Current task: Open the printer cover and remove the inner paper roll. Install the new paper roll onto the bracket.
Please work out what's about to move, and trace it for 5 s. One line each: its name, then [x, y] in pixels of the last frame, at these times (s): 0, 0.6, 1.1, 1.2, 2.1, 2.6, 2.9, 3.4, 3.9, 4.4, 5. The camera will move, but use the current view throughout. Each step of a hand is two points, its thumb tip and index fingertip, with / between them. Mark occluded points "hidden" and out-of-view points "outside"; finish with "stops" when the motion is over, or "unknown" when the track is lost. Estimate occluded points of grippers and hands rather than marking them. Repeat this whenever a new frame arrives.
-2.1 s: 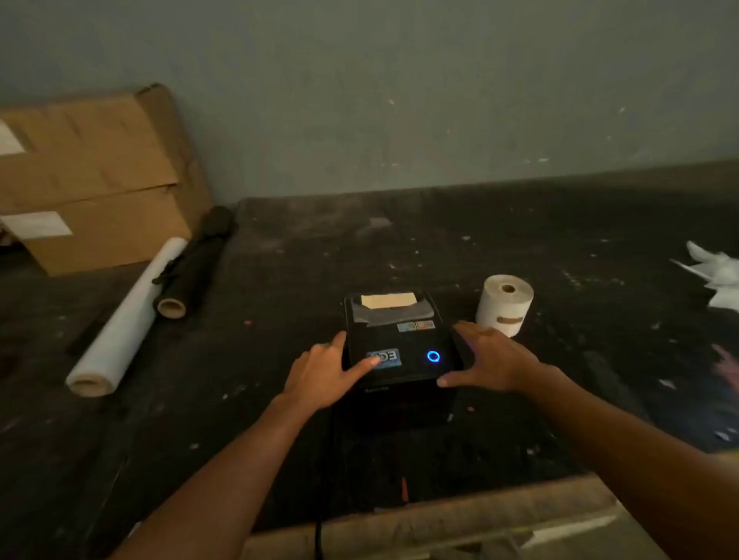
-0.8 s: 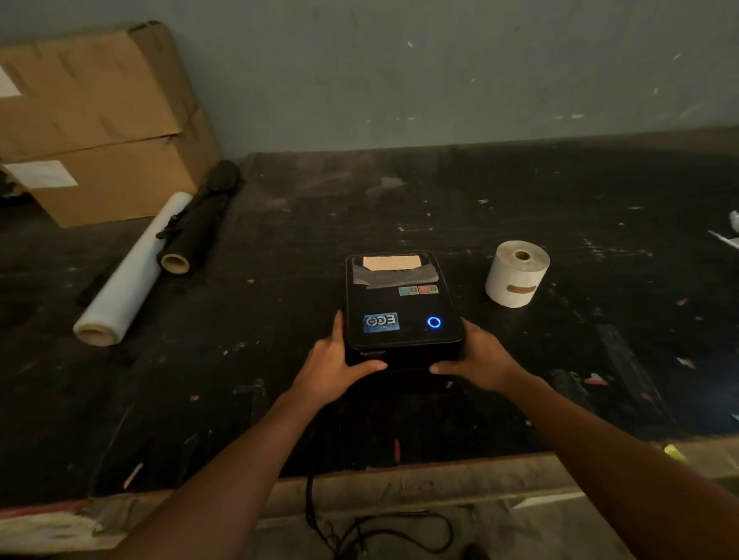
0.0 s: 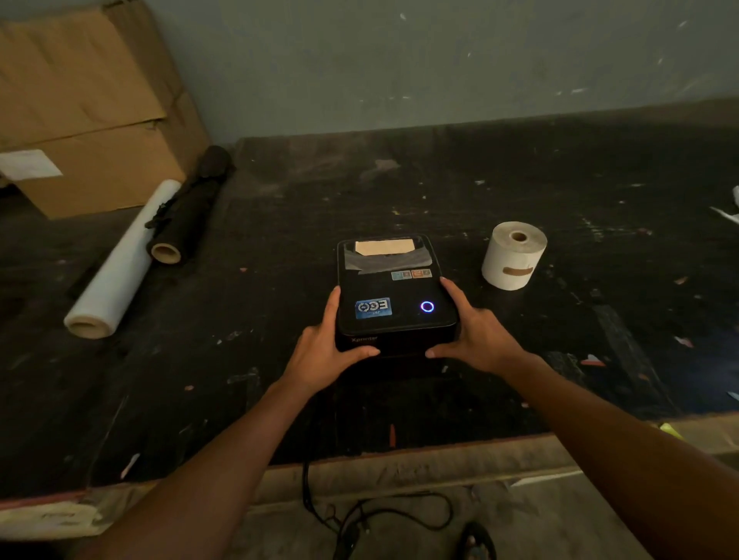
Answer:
black label printer cover: [393, 289] [393, 289] [391, 250] [389, 235] [380, 203] stops
empty brown cardboard core: hidden hidden hidden [386, 279] [386, 279] [386, 279] [386, 279] [386, 277] [393, 248] [467, 264] [531, 284]
black plastic roll spindle: hidden hidden hidden hidden hidden hidden hidden [386, 271] [391, 241] [464, 254] [546, 276]
black spindle end plate: hidden hidden hidden hidden hidden hidden hidden hidden [358, 250] [430, 261] [496, 288]
left hand: [377, 351]/[333, 284] [379, 347]/[338, 278] [369, 256]/[320, 212] [365, 229]/[316, 196] [355, 150]/[314, 126] [344, 171]/[293, 141] [368, 267]/[334, 233] [372, 282]/[346, 242] [372, 249]/[345, 211] [440, 251]/[419, 214] [509, 268]/[475, 243]
right hand: [429, 356]/[443, 273] [430, 351]/[437, 274] [427, 271]/[446, 208] [424, 244]/[446, 188] [409, 154]/[418, 142] [421, 168]/[439, 145] [415, 265]/[426, 238] [401, 284]/[418, 252] [416, 249]/[422, 213] [506, 255]/[515, 218] [569, 274]/[567, 265]

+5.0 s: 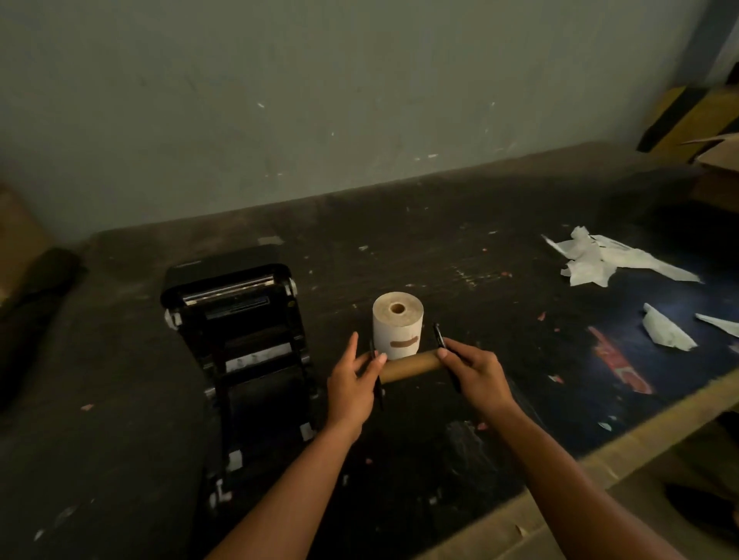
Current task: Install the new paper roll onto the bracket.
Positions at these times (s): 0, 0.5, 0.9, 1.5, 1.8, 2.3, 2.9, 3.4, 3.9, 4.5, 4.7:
empty brown cardboard core: [410, 366] [432, 363] [434, 362] [437, 372] [435, 364] [424, 364] [409, 388] [410, 396] stops
black plastic roll spindle: [415, 365] [430, 363] [430, 363] [435, 373] [435, 364] [452, 351] [461, 390] [445, 396] stops
black spindle end plate: [378, 376] [401, 378] [375, 381] [374, 410] hidden hidden hidden hidden hidden hidden hidden
small brown tape strip: [404, 342] [404, 342] [404, 342] [404, 342] [404, 342] [404, 342] [404, 342] [404, 342] [404, 342] [410, 327] [411, 322]
left hand: [384, 354]/[350, 330] [409, 358]/[360, 348] [391, 359]/[348, 358] [392, 409]/[350, 387] [415, 368]/[370, 338] [416, 382]/[389, 331] [406, 406]/[373, 365] [408, 419]/[375, 376] [403, 361]/[354, 330] [413, 342]/[359, 313] [411, 336]/[358, 311]
right hand: [440, 350]/[439, 337] [459, 344]/[454, 335] [465, 344]/[460, 335] [463, 352]/[461, 344] [458, 344]/[455, 336] [464, 338]/[459, 332] [478, 365]/[476, 362] [471, 371]/[468, 364] [435, 327]/[431, 306] [395, 333]/[383, 299] [396, 328]/[384, 299]

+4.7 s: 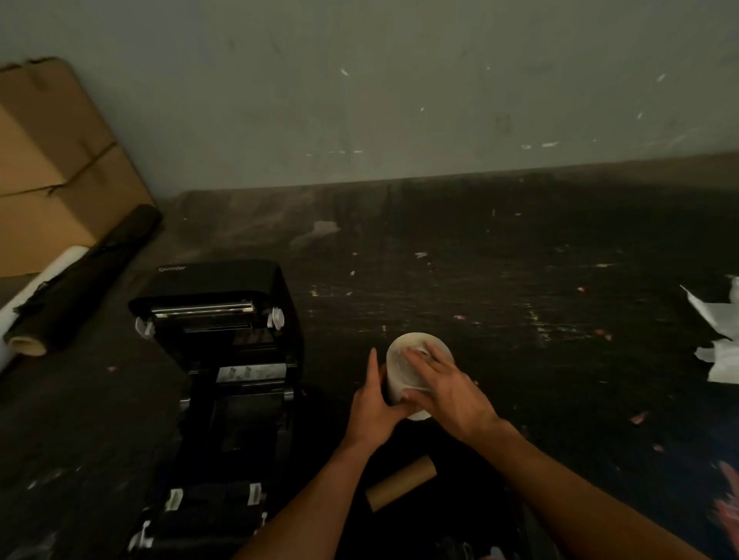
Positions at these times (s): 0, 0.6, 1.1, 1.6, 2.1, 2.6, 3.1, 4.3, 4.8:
white label paper roll: [418, 374] [441, 348] [448, 346] [425, 375] [419, 386] [409, 384] [404, 387] [405, 401] [403, 414]
black plastic roll spindle: [458, 494] [458, 494] [458, 494] [458, 494] [458, 494] [458, 494] [458, 494] [458, 490] [466, 477]
small brown tape strip: [436, 378] [449, 359] [456, 354] [429, 379] [425, 394] [424, 400] [468, 405] [471, 416] [471, 416]
left hand: [425, 402]/[373, 347] [439, 343]/[390, 323] [452, 329]/[402, 301] [423, 352]/[365, 321] [419, 362]/[359, 330] [408, 360]/[353, 334] [407, 364]/[353, 336] [411, 381]/[358, 343] [406, 393]/[349, 355]
right hand: [406, 389]/[404, 343] [456, 334]/[468, 304] [473, 333]/[496, 311] [438, 354]/[432, 325] [432, 378]/[421, 365] [429, 391]/[423, 397] [470, 389]/[462, 388] [482, 473]/[496, 447] [503, 469]/[523, 430]

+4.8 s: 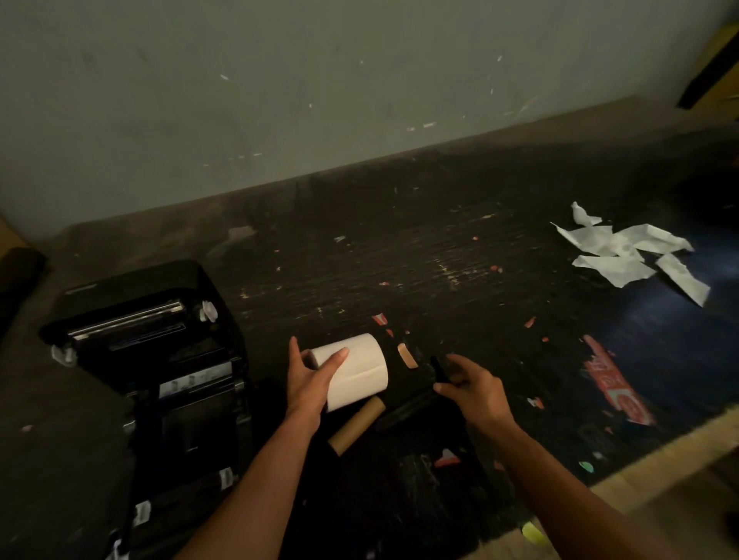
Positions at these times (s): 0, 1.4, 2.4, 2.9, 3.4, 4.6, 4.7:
white label paper roll: [350, 371] [347, 370] [342, 358] [344, 343] [345, 340] [364, 338] [363, 336]
black plastic roll spindle: [413, 405] [414, 370] [399, 318] [402, 305] [403, 301] [395, 320] [393, 317]
left hand: [347, 350]/[290, 336] [340, 349]/[299, 341] [328, 343]/[290, 337] [328, 330]/[293, 326] [328, 328]/[289, 321] [350, 327]/[312, 310] [352, 325]/[311, 309]
right hand: [438, 386]/[448, 353] [422, 355]/[413, 317] [426, 307]/[426, 282] [425, 287]/[435, 255] [428, 285]/[437, 254] [405, 308]/[402, 295] [400, 305]/[403, 293]

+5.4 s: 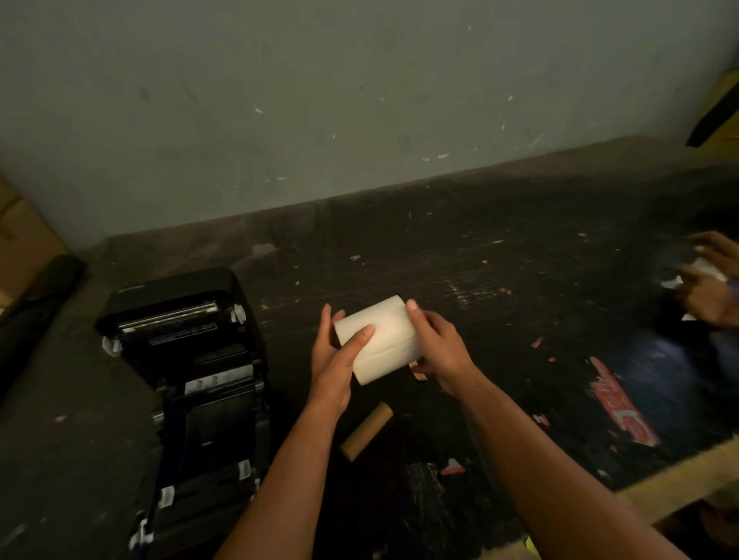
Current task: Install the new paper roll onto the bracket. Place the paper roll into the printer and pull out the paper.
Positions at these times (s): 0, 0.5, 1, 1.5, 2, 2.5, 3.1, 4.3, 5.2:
white label paper roll: [379, 339] [379, 344] [386, 348] [390, 343] [398, 345] [381, 357] [380, 362] [372, 346] [296, 338]
black plastic roll spindle: hidden hidden hidden hidden [395, 346] [377, 358] [377, 363] [366, 347] [296, 338]
black spindle end plate: hidden hidden hidden hidden hidden [338, 464] [326, 454] [328, 358] [250, 356]
left hand: [375, 329]/[328, 304] [374, 333]/[325, 307] [387, 339]/[334, 304] [386, 331]/[335, 295] [330, 429]/[307, 383] [347, 469]/[309, 429] [335, 459]/[306, 401] [320, 356]/[296, 331] [278, 338]/[223, 313]
right hand: [406, 304]/[417, 308] [402, 307]/[412, 292] [392, 325]/[412, 292] [401, 322]/[413, 295] [407, 325]/[419, 306] [389, 337]/[400, 318] [391, 341]/[400, 323] [382, 326]/[392, 304] [301, 324]/[320, 280]

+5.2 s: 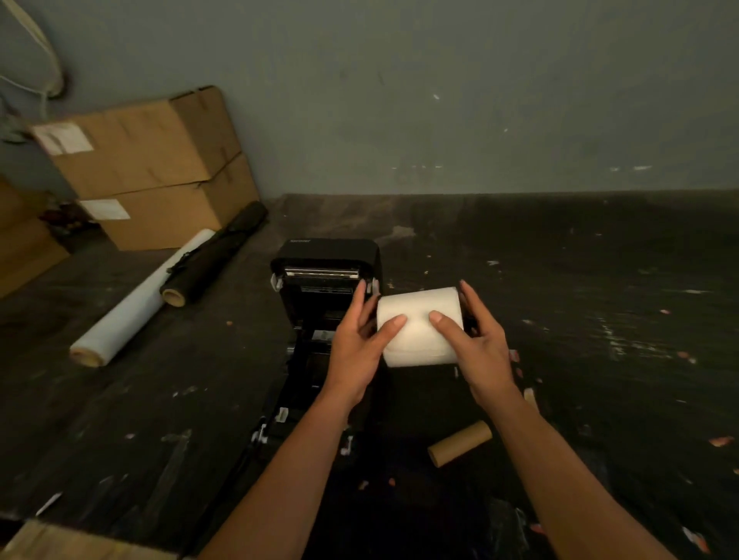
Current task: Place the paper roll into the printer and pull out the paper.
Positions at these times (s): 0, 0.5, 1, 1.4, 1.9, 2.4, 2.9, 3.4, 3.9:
white label paper roll: [420, 327] [314, 347] [298, 351] [317, 356] [324, 367] stops
black plastic roll spindle: [420, 327] [314, 347] [298, 351] [317, 356] [324, 367] stops
black spindle end plate: [376, 329] [271, 349] [257, 354] [279, 357] [289, 361] [291, 358] [293, 356] [297, 357] hidden
left hand: [405, 321]/[363, 283] [299, 371]/[280, 300] [278, 372]/[267, 307] [299, 379]/[283, 315] [306, 388]/[290, 316] [307, 384]/[293, 313] [309, 385]/[297, 313] [312, 389]/[297, 317] [313, 390]/[296, 321]
right hand: [431, 316]/[460, 278] [315, 334]/[356, 302] [337, 341]/[332, 328] [350, 348]/[373, 321] [359, 367]/[387, 339] [365, 364]/[380, 344] [366, 363]/[376, 342] [364, 362]/[373, 337] [338, 357]/[356, 335]

